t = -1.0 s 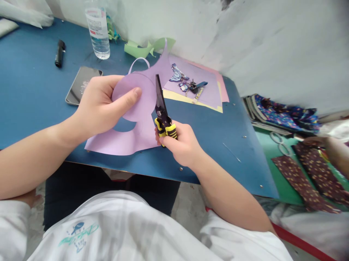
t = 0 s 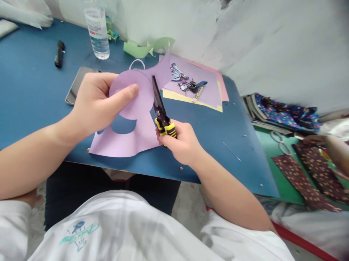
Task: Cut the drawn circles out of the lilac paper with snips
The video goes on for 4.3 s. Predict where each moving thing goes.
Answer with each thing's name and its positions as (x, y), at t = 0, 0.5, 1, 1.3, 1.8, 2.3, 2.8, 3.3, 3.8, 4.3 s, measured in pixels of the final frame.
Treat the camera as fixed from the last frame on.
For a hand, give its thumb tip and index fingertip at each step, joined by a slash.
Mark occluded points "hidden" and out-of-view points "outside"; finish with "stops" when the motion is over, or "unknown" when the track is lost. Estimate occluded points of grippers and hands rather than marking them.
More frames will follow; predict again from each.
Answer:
lilac paper sheet with drawn circles: (141, 133) (140, 132) (140, 131) (139, 131) (141, 133) (143, 133) (143, 135) (143, 136) (144, 140) (143, 141)
left hand: (142, 90)/(121, 106) (146, 88)/(120, 105) (148, 92)/(117, 106) (147, 88)/(121, 102) (140, 85)/(122, 100) (142, 85)/(130, 96) (142, 86)/(128, 103) (148, 90)/(122, 105) (153, 91)/(117, 107) (150, 96)/(122, 109)

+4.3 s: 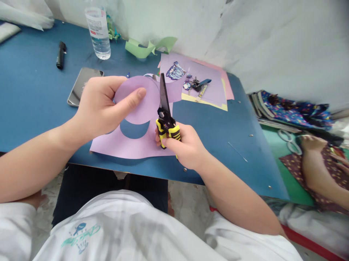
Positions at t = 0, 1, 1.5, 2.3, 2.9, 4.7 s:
lilac paper sheet with drawn circles: (146, 144) (147, 144) (146, 144) (147, 144) (146, 146) (143, 151)
left hand: (153, 96)/(124, 110) (150, 93)/(121, 110) (146, 92)/(120, 109) (149, 93)/(114, 105) (147, 87)/(123, 101) (145, 88)/(119, 102)

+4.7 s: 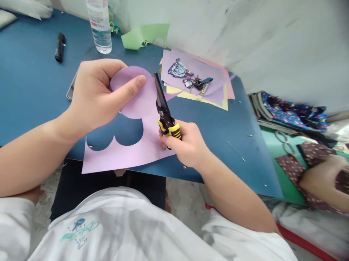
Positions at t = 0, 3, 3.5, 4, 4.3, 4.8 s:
yellow and black snips: hidden hidden hidden (165, 117) (166, 117) (172, 108)
lilac paper sheet with drawn circles: (143, 148) (144, 149) (144, 149) (145, 149) (146, 148) (160, 158)
lilac paper circle: (133, 93) (134, 95) (133, 94) (133, 93) (133, 93) (131, 76)
left hand: (147, 83)/(120, 97) (150, 83)/(119, 97) (149, 82)/(122, 96) (149, 82)/(124, 94) (146, 80)/(123, 94) (121, 82)/(124, 80)

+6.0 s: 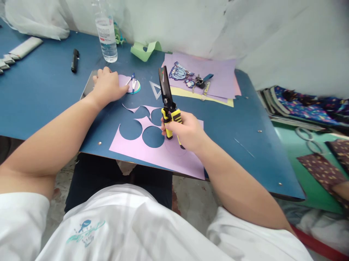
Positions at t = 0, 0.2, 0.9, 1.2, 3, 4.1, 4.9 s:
yellow and black snips: (169, 106) (169, 107) (168, 106) (168, 106) (272, 20) (219, 65) (204, 72)
lilac paper sheet with drawn circles: (162, 151) (162, 151) (162, 151) (162, 151) (168, 141) (166, 129) (156, 136)
lilac paper circle: (124, 83) (126, 83) (128, 84) (128, 84) (131, 80) stops
left hand: (130, 88)/(120, 82) (133, 91)/(121, 72) (129, 86)/(124, 78) (129, 83)/(123, 75) (171, 108)/(173, 112) (153, 100)/(156, 101) (149, 105)/(158, 106)
right hand: (166, 126)/(164, 124) (165, 127)/(163, 124) (165, 126)/(164, 125) (165, 126)/(163, 125) (218, 69)/(213, 59) (195, 84)/(198, 79) (186, 92)/(188, 88)

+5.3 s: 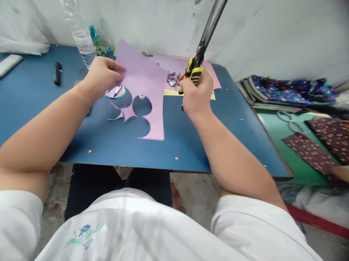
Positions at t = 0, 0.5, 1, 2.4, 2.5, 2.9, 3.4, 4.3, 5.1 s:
yellow and black snips: (196, 62) (160, 86) (150, 98) (150, 102) (150, 101) (151, 100) stops
lilac paper sheet with drawn circles: (143, 83) (138, 99) (130, 71) (112, 62) (113, 64) (118, 65) (115, 64) (118, 66) (119, 67)
left hand: (129, 73)/(125, 71) (138, 110)/(139, 106) (129, 90)/(126, 78) (126, 114)/(101, 51) (128, 106)/(105, 52) (137, 113)/(114, 60) (131, 117)/(107, 58) (126, 105)/(103, 56) (128, 94)/(111, 56)
right hand: (181, 82)/(182, 78) (152, 108)/(152, 106) (145, 118)/(144, 114) (144, 121)/(143, 118) stops

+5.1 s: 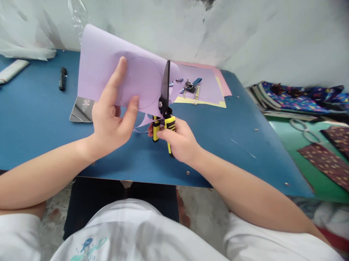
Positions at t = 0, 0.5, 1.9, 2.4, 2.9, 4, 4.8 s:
left hand: (140, 106)/(122, 65) (133, 127)/(110, 69) (143, 110)/(125, 61) (141, 107)/(126, 59) (140, 107)/(128, 58) (137, 128)/(111, 63) (135, 122)/(113, 60)
right hand: (156, 132)/(154, 131) (156, 132)/(154, 131) (156, 133)/(155, 132) (156, 133)/(155, 132) (156, 132)/(156, 131) (158, 131)/(163, 130) (161, 130)/(166, 129)

